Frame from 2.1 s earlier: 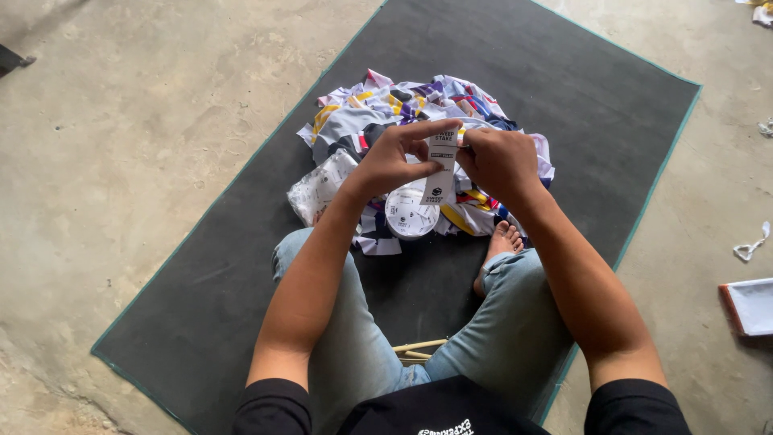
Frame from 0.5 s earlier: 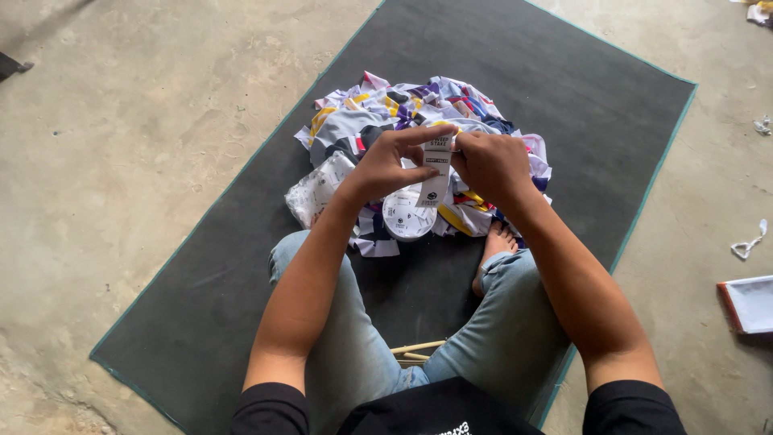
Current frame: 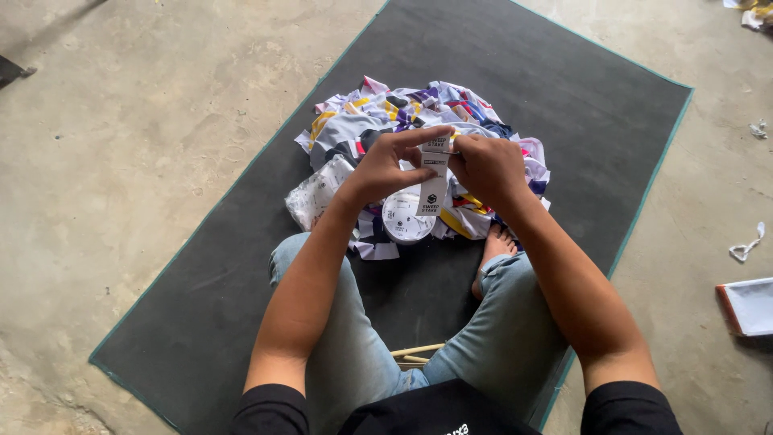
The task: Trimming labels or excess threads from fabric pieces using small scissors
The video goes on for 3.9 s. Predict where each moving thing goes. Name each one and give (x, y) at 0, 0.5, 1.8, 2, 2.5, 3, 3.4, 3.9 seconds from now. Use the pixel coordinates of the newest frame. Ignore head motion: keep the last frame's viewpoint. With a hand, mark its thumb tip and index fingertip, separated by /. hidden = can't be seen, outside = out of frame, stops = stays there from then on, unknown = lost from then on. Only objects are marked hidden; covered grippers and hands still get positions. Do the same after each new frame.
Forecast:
black thread snips: (452, 152) (464, 124) (431, 228) (413, 221) (416, 218) (417, 145) (423, 123) (421, 118)
white printed label strip: (434, 173) (420, 139) (351, 213) (360, 202) (362, 189) (359, 171) (365, 182) (390, 148)
left hand: (434, 176)/(446, 125) (421, 136)/(417, 90) (349, 199)/(336, 196) (372, 198)/(364, 195) (360, 189)/(353, 184) (353, 135)/(361, 132) (363, 137)/(374, 127) (409, 157)/(389, 111)
right hand: (453, 152)/(460, 157) (441, 130)/(440, 135) (439, 232)/(435, 227) (414, 232)/(412, 215) (410, 223)/(415, 210) (396, 161)/(406, 158) (404, 141)/(407, 125) (399, 134)/(396, 129)

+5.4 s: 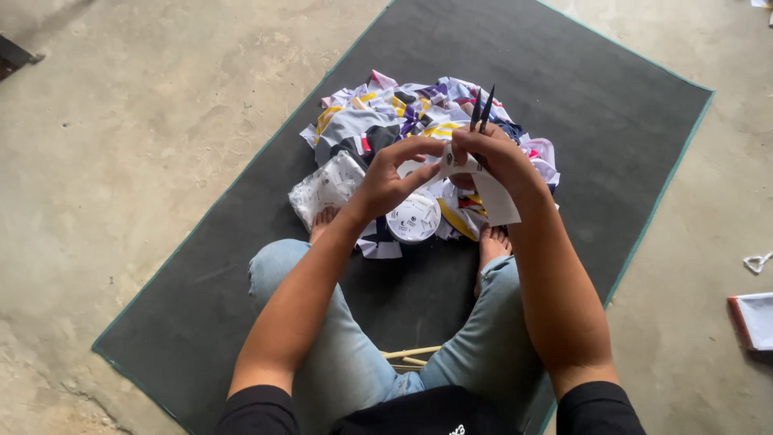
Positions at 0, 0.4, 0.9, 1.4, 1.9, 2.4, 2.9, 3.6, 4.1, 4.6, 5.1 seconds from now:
black thread snips: (479, 116) (508, 100) (516, 92) (496, 101) (497, 106) (482, 116) (493, 108) (515, 123) (474, 159) (457, 170) (453, 172)
white printed label strip: (478, 179) (458, 141) (401, 141) (443, 148) (441, 159) (437, 158) (440, 158) (447, 165) (430, 160) (432, 163) (434, 165)
left hand: (438, 165)/(451, 143) (430, 154)/(425, 145) (397, 124)/(389, 126) (428, 158)/(427, 132) (435, 191)/(440, 147) (438, 185)/(441, 143) (438, 189)/(445, 133) (439, 195)/(453, 153) (430, 180)/(434, 126) (432, 182)/(437, 127) (434, 186)/(440, 131)
right hand: (453, 136)/(456, 162) (474, 125)/(464, 109) (474, 108)/(480, 90) (468, 131)/(462, 99) (457, 132)/(463, 97) (447, 141)/(452, 111) (454, 129)/(465, 106) (476, 141)/(486, 118) (472, 168)/(476, 161) (456, 170)/(464, 171) (456, 173)/(461, 173)

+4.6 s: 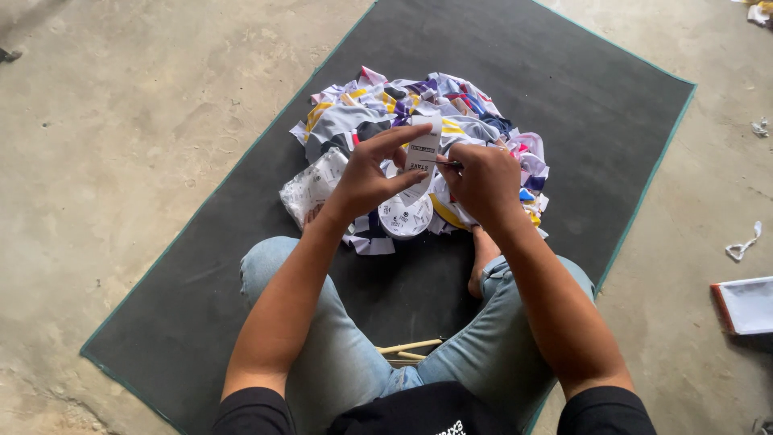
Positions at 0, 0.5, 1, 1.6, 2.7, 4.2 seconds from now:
black thread snips: (447, 163) (443, 166) (441, 163) (439, 163) (436, 164) (474, 114)
right hand: (446, 164)/(454, 164) (446, 167)/(451, 166) (447, 164)/(452, 165) (447, 163)/(452, 164) (445, 166)/(451, 166) (441, 115)/(434, 126)

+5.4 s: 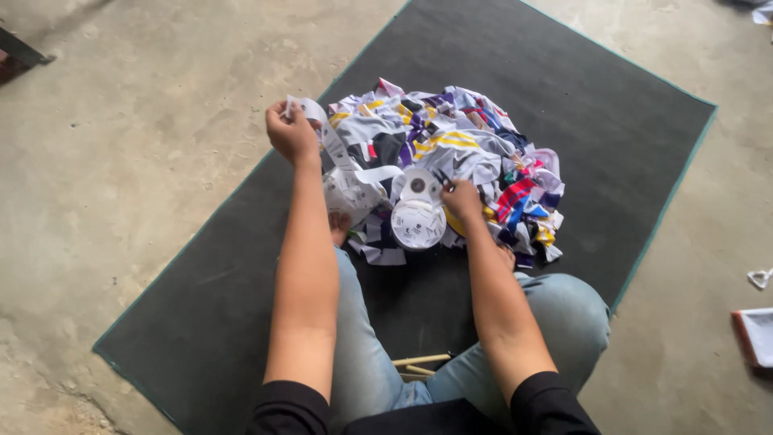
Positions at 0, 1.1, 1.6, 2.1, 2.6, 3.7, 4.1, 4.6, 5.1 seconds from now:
black thread snips: (446, 182) (449, 118) (474, 109) (489, 104) (528, 98) (441, 157) (429, 178) (447, 140) (459, 128)
white printed label strip: (332, 144) (423, 126) (437, 112) (443, 115) (480, 98) (391, 185) (419, 207) (414, 173) (425, 156)
left hand: (293, 105)/(289, 103) (426, 116)/(423, 94) (436, 139)/(420, 89) (431, 168)/(428, 156) (473, 156)/(459, 155) (338, 178)/(330, 164) (424, 185)/(435, 162) (410, 131)/(408, 133) (412, 131)/(415, 127)
right hand: (444, 188)/(444, 190) (427, 137)/(433, 135) (443, 122)/(450, 121) (452, 114)/(458, 110) (495, 94)/(498, 93) (426, 178)/(438, 173) (419, 193)/(418, 190) (428, 146)/(429, 129) (428, 145)/(436, 121)

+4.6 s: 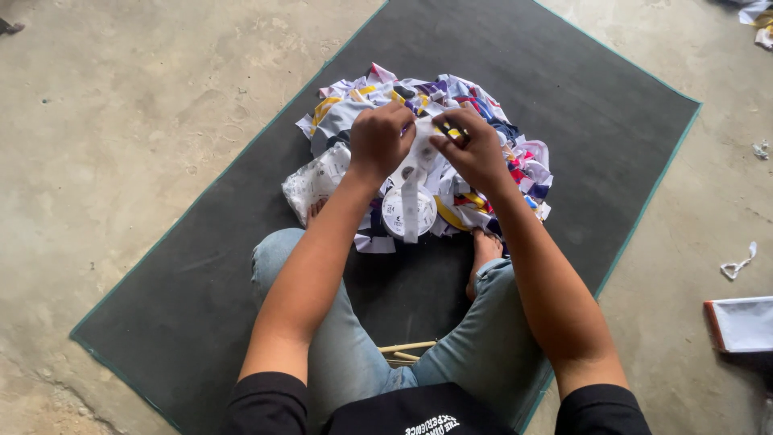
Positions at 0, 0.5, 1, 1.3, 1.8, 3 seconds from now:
black thread snips: (452, 133) (463, 121) (456, 125) (451, 130) (461, 127) (455, 135)
white printed label strip: (415, 166) (428, 149) (423, 145) (419, 154) (419, 170) (397, 159)
left hand: (413, 122)/(411, 124) (415, 122)/(418, 119) (405, 124)/(413, 114) (405, 123)/(413, 110) (420, 128)/(435, 119) (373, 148)/(369, 121)
right hand: (432, 139)/(433, 121) (432, 137)/(439, 112) (423, 143)/(430, 121) (420, 144)/(424, 134) (430, 139)/(430, 134) (429, 151)/(432, 153)

